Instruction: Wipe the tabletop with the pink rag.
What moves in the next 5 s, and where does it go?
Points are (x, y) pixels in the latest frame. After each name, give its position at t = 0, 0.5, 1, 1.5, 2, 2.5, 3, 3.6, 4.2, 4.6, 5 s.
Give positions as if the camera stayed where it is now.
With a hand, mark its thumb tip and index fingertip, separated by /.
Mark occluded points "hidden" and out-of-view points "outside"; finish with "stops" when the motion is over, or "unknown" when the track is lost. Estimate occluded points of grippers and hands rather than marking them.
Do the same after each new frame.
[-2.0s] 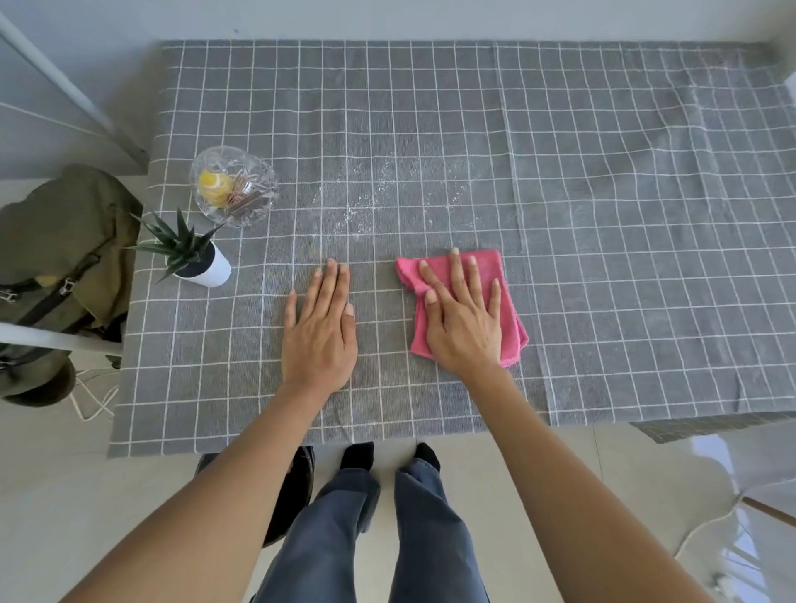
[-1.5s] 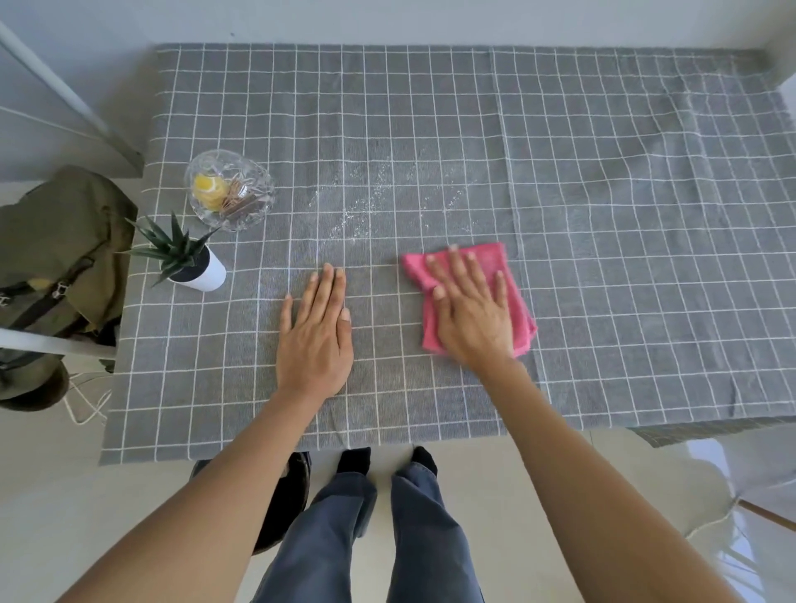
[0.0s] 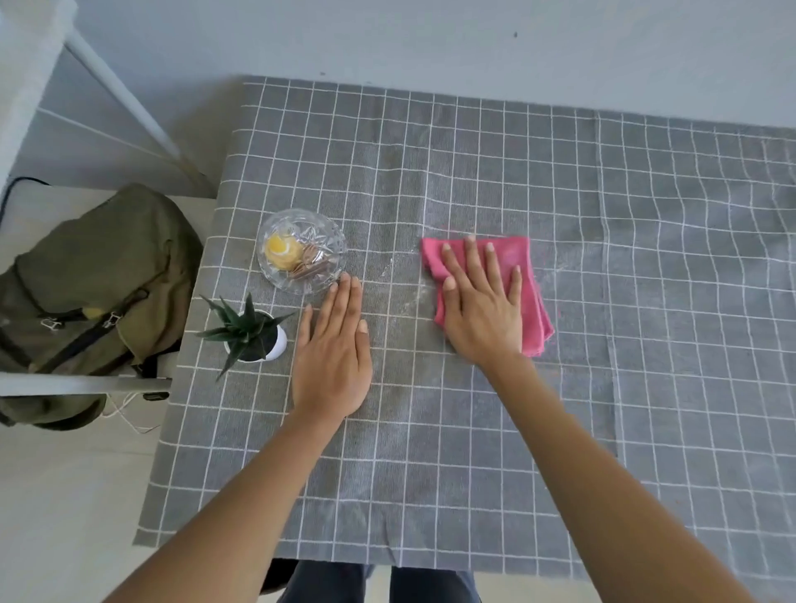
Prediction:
pink rag: (490, 295) (495, 265) (455, 327) (489, 320) (503, 330) (435, 350) (433, 353) (477, 343) (526, 329) (457, 298) (447, 284)
left hand: (356, 324)/(350, 279) (357, 323)/(351, 280) (358, 323)/(350, 281) (347, 329)/(345, 286) stops
right hand: (450, 276)/(449, 241) (459, 249)/(458, 213) (413, 320)/(405, 283) (457, 292)/(472, 258) (471, 301)/(487, 267) (392, 331)/(397, 292) (392, 333)/(398, 291) (442, 314)/(460, 280) (498, 298)/(515, 266) (426, 274)/(432, 240) (411, 262)/(413, 229)

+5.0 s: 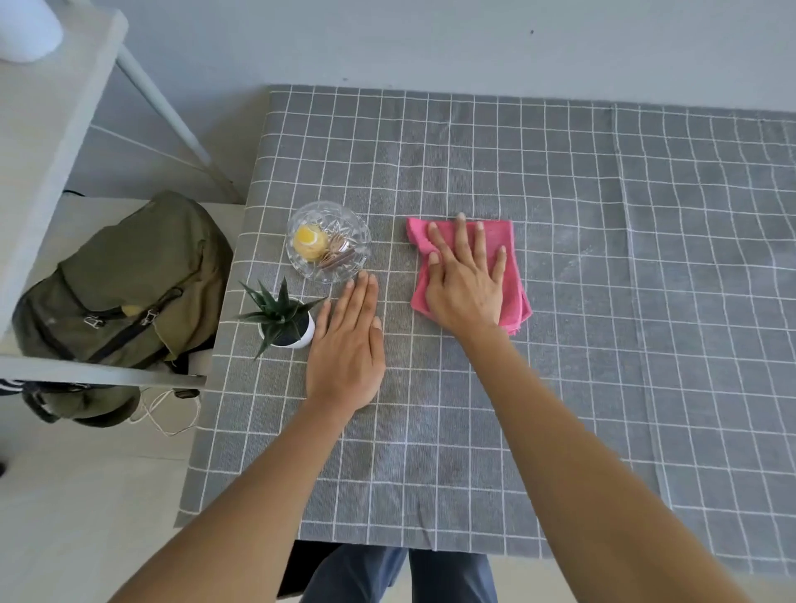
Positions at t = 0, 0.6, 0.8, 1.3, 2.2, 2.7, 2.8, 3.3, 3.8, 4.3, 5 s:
pink rag: (470, 274) (455, 285) (448, 296) (450, 304) (497, 265) (558, 267) (557, 267) (518, 269) (570, 263) (525, 288) (576, 302)
left hand: (370, 319)/(367, 275) (371, 319)/(366, 275) (373, 318)/(368, 275) (373, 318)/(367, 275) (370, 319)/(366, 276) (404, 289)/(401, 249) (426, 255)/(420, 217) (420, 247)/(413, 208) stops
right hand: (435, 252)/(436, 221) (417, 268)/(414, 235) (410, 286)/(406, 251) (413, 291)/(408, 257) (465, 241)/(469, 211) (528, 240)/(541, 212) (528, 240)/(540, 210) (482, 244)/(486, 209) (542, 238)/(546, 204) (491, 273)/(491, 234) (541, 280)/(538, 247)

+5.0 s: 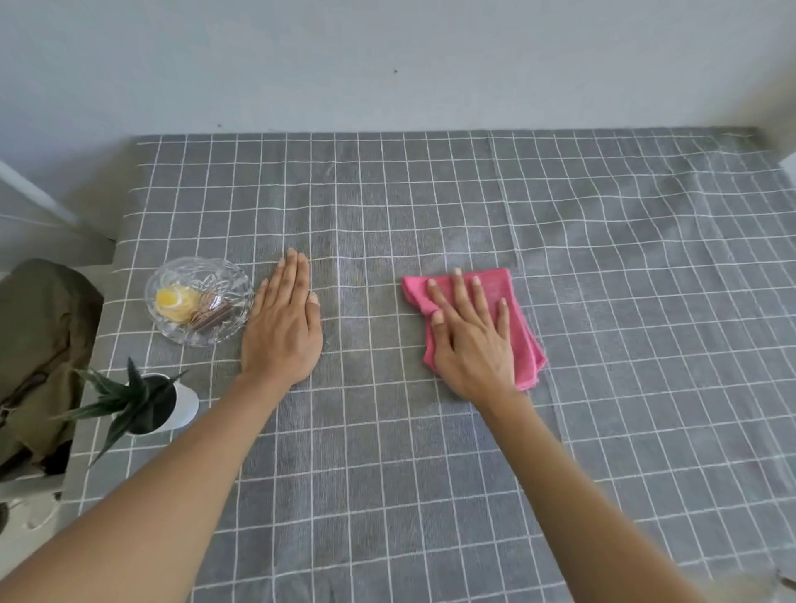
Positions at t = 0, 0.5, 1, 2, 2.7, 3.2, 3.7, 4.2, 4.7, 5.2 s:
pink rag: (476, 328) (543, 303) (532, 303) (424, 283) (424, 286) (413, 304) (416, 303) (450, 298) (362, 333) (450, 317)
left hand: (308, 294)/(297, 253) (308, 294)/(295, 253) (308, 296)/(298, 253) (309, 295)/(298, 254) (308, 295)/(297, 254) (309, 294)/(298, 253) (264, 370)/(252, 323) stops
right hand: (438, 311)/(434, 277) (512, 275)/(517, 248) (499, 279)/(499, 250) (387, 260)/(389, 233) (388, 266)/(389, 235) (376, 279)/(384, 246) (378, 277)/(390, 247) (418, 278)/(421, 246) (319, 317)/(323, 278) (416, 297)/(426, 264)

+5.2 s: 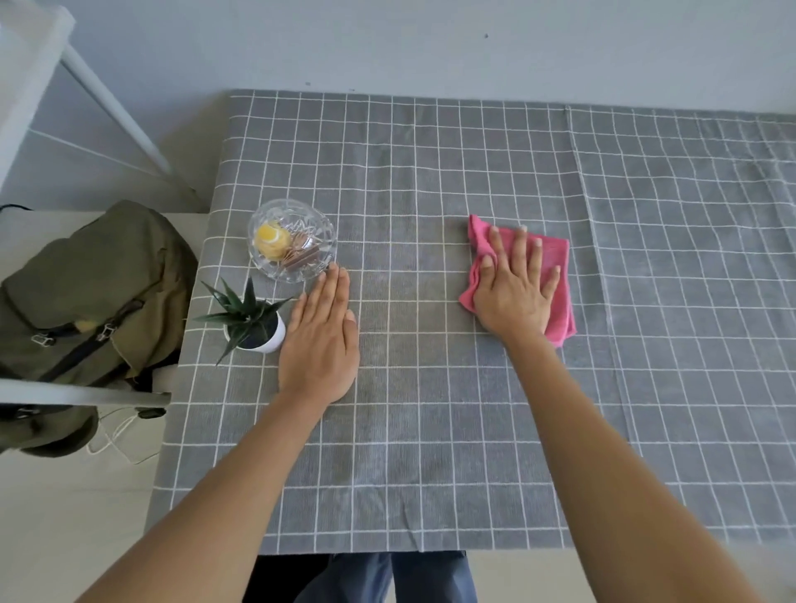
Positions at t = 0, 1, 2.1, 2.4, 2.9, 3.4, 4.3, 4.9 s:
pink rag: (520, 280) (426, 306) (565, 331) (448, 354) (538, 354) (402, 389) (449, 426) (422, 437)
left hand: (344, 310)/(337, 266) (346, 312)/(339, 269) (344, 312)/(337, 269) (345, 312)/(338, 271) (337, 366)/(335, 320) (298, 401)/(297, 352) stops
right hand: (490, 257)/(500, 228) (388, 293)/(387, 257) (534, 306)/(543, 273) (410, 335)/(412, 295) (503, 327)/(515, 294) (365, 377)/(366, 332) (408, 404)/(412, 359) (374, 425)/(375, 375)

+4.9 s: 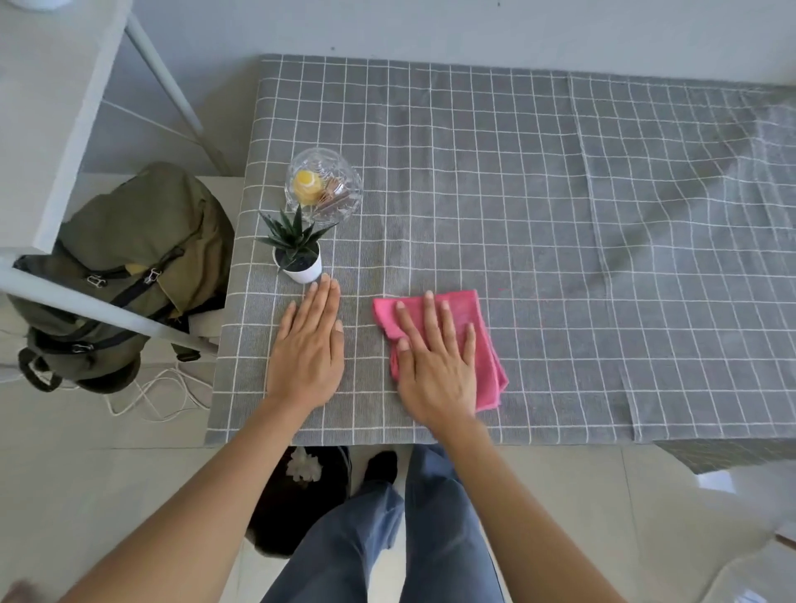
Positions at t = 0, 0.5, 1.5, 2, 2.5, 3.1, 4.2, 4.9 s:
pink rag: (442, 349) (508, 341) (477, 345) (480, 339) (541, 312) outside outside outside
left hand: (335, 323)/(330, 283) (339, 322)/(331, 281) (449, 385)/(427, 332) (450, 372)/(445, 311) (467, 308)/(470, 256) (733, 277)/(717, 225) outside outside
right hand: (402, 339)/(400, 300) (472, 320)/(481, 285) (499, 391)/(508, 336) (513, 380)/(514, 330) (559, 328)/(554, 273) outside outside outside

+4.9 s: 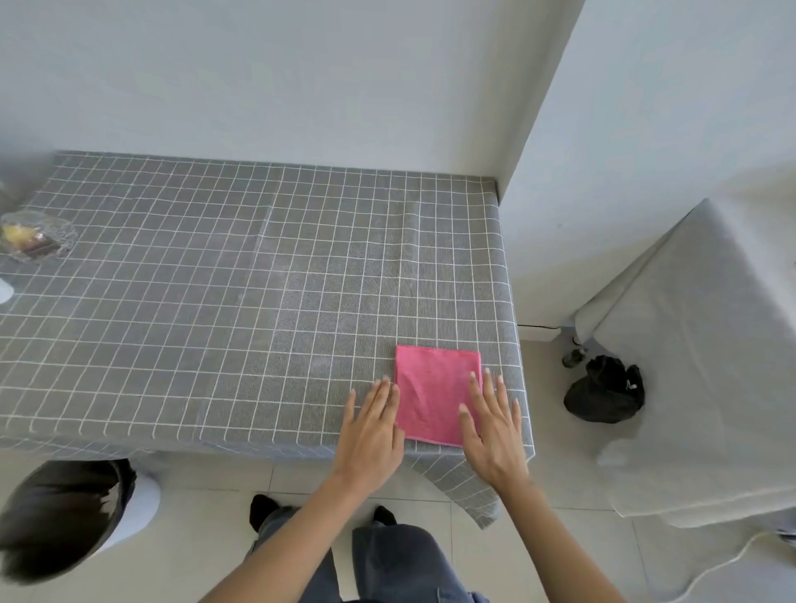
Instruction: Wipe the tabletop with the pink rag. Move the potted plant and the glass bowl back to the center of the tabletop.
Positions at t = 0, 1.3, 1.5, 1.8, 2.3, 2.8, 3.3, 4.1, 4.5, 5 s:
pink rag: (438, 394) (434, 386) (436, 389) (433, 395) (363, 397) (363, 397) hidden hidden hidden hidden
left hand: (400, 414)/(395, 377) (420, 375)/(405, 339) (424, 379)/(415, 344) (409, 359)/(397, 325) (235, 292)/(215, 262) (1, 348)/outside outside outside (16, 287)/outside (7, 277)/outside
right hand: (462, 405)/(473, 368) (452, 373)/(463, 342) (456, 379)/(468, 350) (451, 365)/(460, 337) (322, 287)/(329, 259) (109, 306)/(121, 274) (63, 284)/(73, 259) (25, 244)/(25, 206) (15, 266)/(25, 211) (17, 264)/(34, 215)

